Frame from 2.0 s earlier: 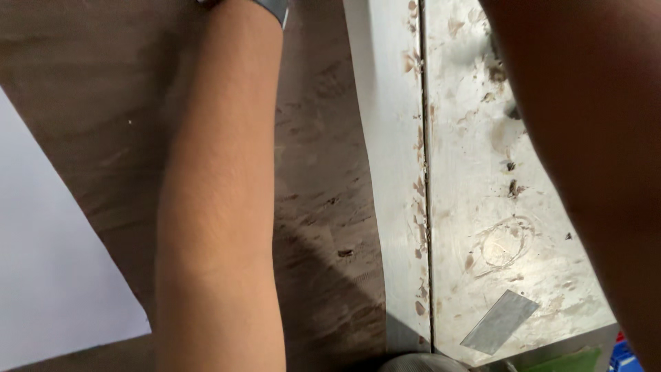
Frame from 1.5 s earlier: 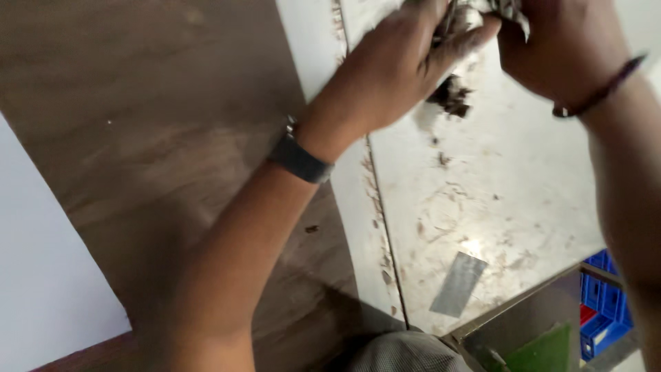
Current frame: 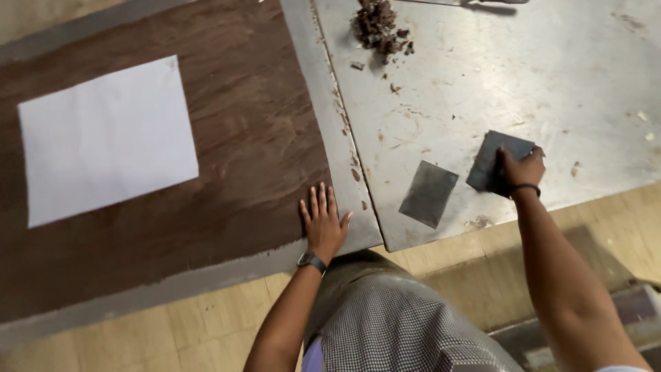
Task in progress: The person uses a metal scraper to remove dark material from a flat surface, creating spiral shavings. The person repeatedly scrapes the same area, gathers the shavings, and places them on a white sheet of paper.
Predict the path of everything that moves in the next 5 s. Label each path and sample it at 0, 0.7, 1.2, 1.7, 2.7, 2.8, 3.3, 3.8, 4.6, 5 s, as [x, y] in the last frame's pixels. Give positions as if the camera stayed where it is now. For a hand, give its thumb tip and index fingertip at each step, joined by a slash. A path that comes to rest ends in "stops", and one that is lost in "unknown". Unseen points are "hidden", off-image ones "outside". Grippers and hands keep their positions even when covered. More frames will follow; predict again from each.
dark grey metal scraper: [429, 193] [429, 193] [429, 193] [429, 193] [429, 193] [419, 196] [363, 201] [338, 239] [327, 234] [320, 231]
left hand: [351, 212]/[329, 188] [318, 81]/[292, 60] unknown
right hand: [497, 140]/[527, 141] [520, 184]/[547, 175] unknown

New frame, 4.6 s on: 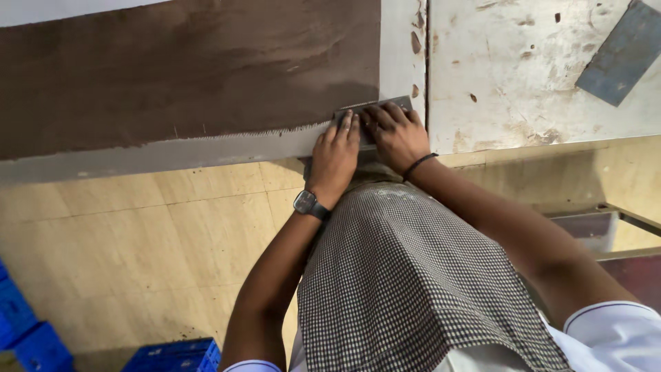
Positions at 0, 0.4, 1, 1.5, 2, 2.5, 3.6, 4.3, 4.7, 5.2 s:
dark grey metal scraper: [372, 117] [363, 111] [361, 106] [407, 108] [419, 118] [366, 100] [419, 112] [509, 67] [596, 36] [429, 59]
left hand: [352, 140]/[354, 116] [348, 135]/[352, 111] [332, 118]/[331, 86] [380, 109]/[371, 65] [378, 113]/[366, 64] [339, 87]/[352, 75] [333, 102]/[331, 88] [297, 119]/[300, 108] [313, 111]/[326, 97] outside
right hand: [377, 135]/[365, 114] [376, 131]/[364, 109] [375, 116]/[364, 98] [435, 115]/[422, 100] [430, 128]/[417, 110] [378, 103]/[366, 94] [421, 117]/[424, 118] [513, 50]/[536, 48] [548, 36]/[592, 17] [391, 98]/[389, 48]

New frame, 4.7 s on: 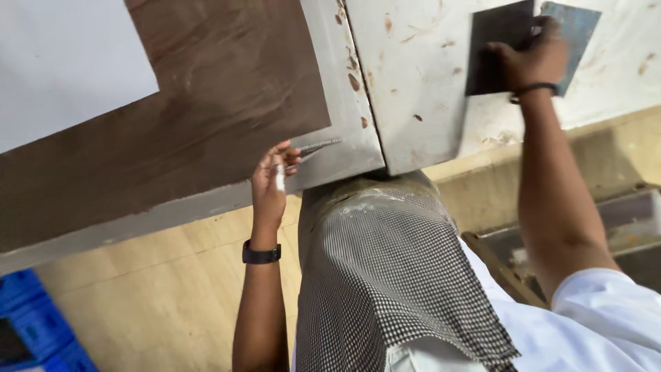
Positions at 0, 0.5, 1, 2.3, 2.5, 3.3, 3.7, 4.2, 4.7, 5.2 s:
dark grey metal scraper: [500, 48] [306, 114] [491, 87] [363, 127] [353, 133] [333, 128] [330, 125] [357, 119] [330, 121] [324, 110]
striped chocolate curl: hidden hidden hidden hidden hidden hidden hidden hidden [309, 107] [310, 92]
left hand: [273, 156]/[287, 141] [254, 65]/[292, 33] [254, 126]/[279, 114] [355, 159]/[345, 133] [338, 156]/[336, 134] [321, 148]/[321, 128] [297, 127]/[303, 106] [339, 147]/[332, 120] [316, 138]/[317, 118] [293, 105]/[302, 87]
right hand: [487, 44]/[523, 20] [329, 136]/[311, 99] [486, 71]/[518, 71] [372, 138]/[356, 125] [361, 144]/[348, 128] [342, 141]/[329, 124] [338, 125]/[326, 117] [365, 122]/[354, 111] [338, 131]/[328, 115] [330, 110]/[321, 98]

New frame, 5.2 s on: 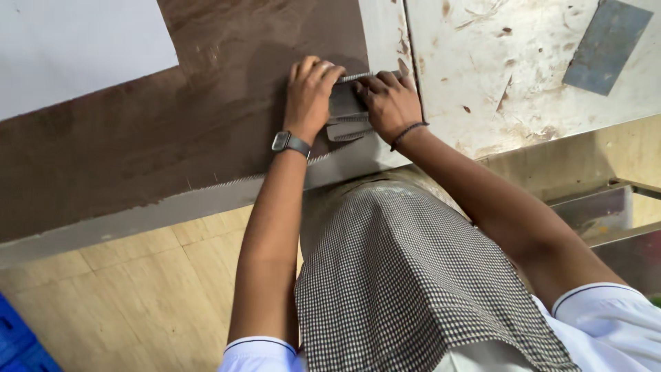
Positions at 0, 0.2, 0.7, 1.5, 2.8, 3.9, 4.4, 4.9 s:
dark grey metal scraper: [360, 98] [366, 114] [451, 108] [448, 101] [364, 102] [582, 30] [489, 62] [512, 21]
striped chocolate curl: [354, 77] [357, 85] [362, 98] [364, 110] stops
left hand: [325, 91]/[339, 71] [345, 92]/[342, 82] [364, 125]/[355, 96] [353, 84]/[349, 68] [346, 121]/[348, 99] [321, 124]/[317, 109] [320, 143]/[317, 129] [325, 134]/[321, 121]
right hand: [368, 98]/[357, 85] [383, 119]/[370, 103] [473, 121]/[456, 99] [467, 106]/[451, 92] [368, 113]/[359, 92] [561, 24]/[578, 8] [486, 45]/[488, 33] [527, 7]/outside

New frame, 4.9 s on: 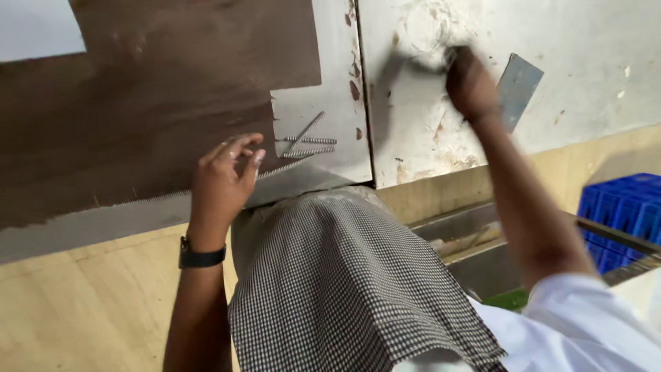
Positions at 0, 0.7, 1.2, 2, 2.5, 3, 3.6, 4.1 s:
dark grey metal scraper: [439, 60] [368, 41] [379, 78] [397, 132] [451, 140] [339, 99] [310, 105] [308, 83]
left hand: [262, 152]/[258, 137] [249, 151]/[245, 136] [250, 159]/[247, 144] [280, 145]/[277, 130] [280, 152]/[278, 136] [322, 157]/[309, 110] [294, 124]/[295, 101] [287, 98]/[291, 76]
right hand: [451, 51]/[451, 43] [382, 59]/[377, 41] unknown

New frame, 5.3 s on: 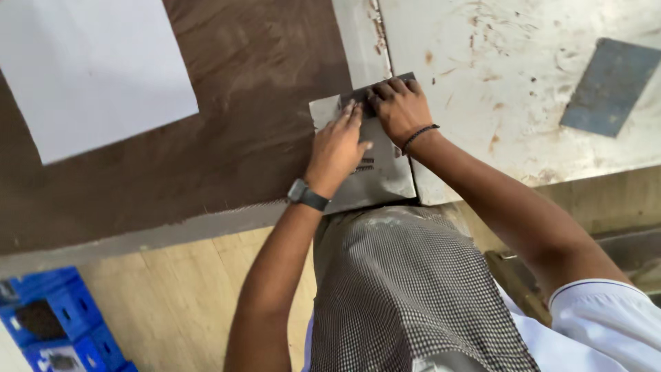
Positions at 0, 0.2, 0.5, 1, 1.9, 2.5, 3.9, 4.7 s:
dark grey metal scraper: [375, 95] [371, 100] [358, 110] [356, 97] [369, 87] [352, 75] [344, 55] [344, 49]
left hand: [368, 145]/[358, 105] [357, 122]/[354, 101] [342, 132]/[344, 112] [324, 110]/[326, 81] [350, 105]/[350, 83] [322, 90]/[330, 67] [311, 56]/[318, 32] [326, 65]/[329, 48]
right hand: [380, 105]/[372, 92] [374, 108]/[367, 96] [363, 122]/[355, 109] [361, 96]/[351, 86] [370, 92]/[362, 82] [356, 81]/[346, 66] [347, 48]/[340, 41] [345, 55]/[339, 42]

